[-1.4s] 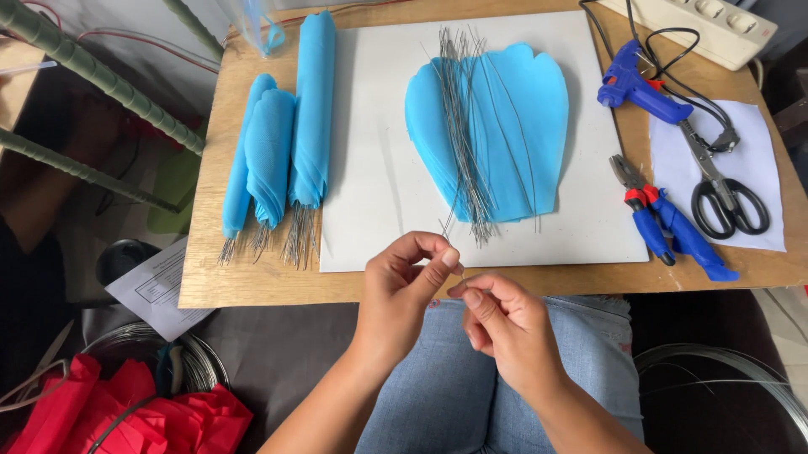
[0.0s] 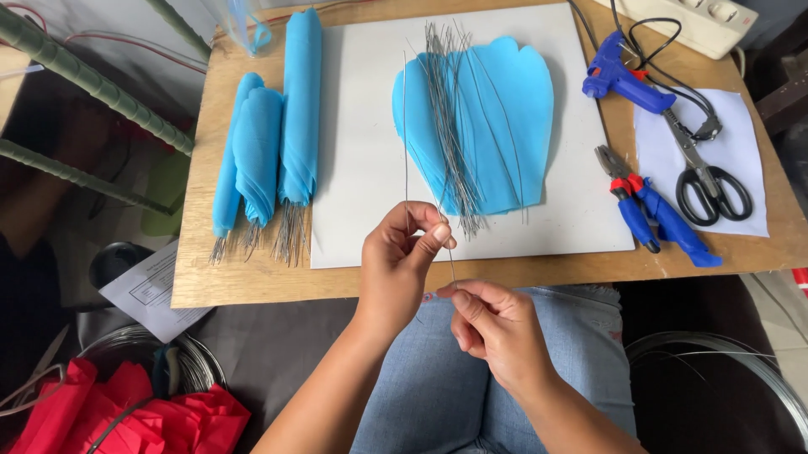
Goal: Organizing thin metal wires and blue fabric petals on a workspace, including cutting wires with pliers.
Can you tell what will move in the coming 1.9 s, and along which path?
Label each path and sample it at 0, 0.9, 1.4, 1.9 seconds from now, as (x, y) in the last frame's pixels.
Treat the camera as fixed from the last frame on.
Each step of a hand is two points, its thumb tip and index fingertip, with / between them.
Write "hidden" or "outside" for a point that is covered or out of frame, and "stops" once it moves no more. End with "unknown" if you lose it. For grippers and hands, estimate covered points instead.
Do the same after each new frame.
small bunch of thin metal wires: (436, 221) (442, 225) (437, 224) (421, 229)
left hand: (446, 225)/(441, 227) (458, 253)/(456, 257) (451, 248)/(449, 245) (434, 243)/(433, 238)
right hand: (456, 293)/(439, 293) (479, 307)/(463, 298) (477, 322)/(461, 317) (486, 327)/(475, 314)

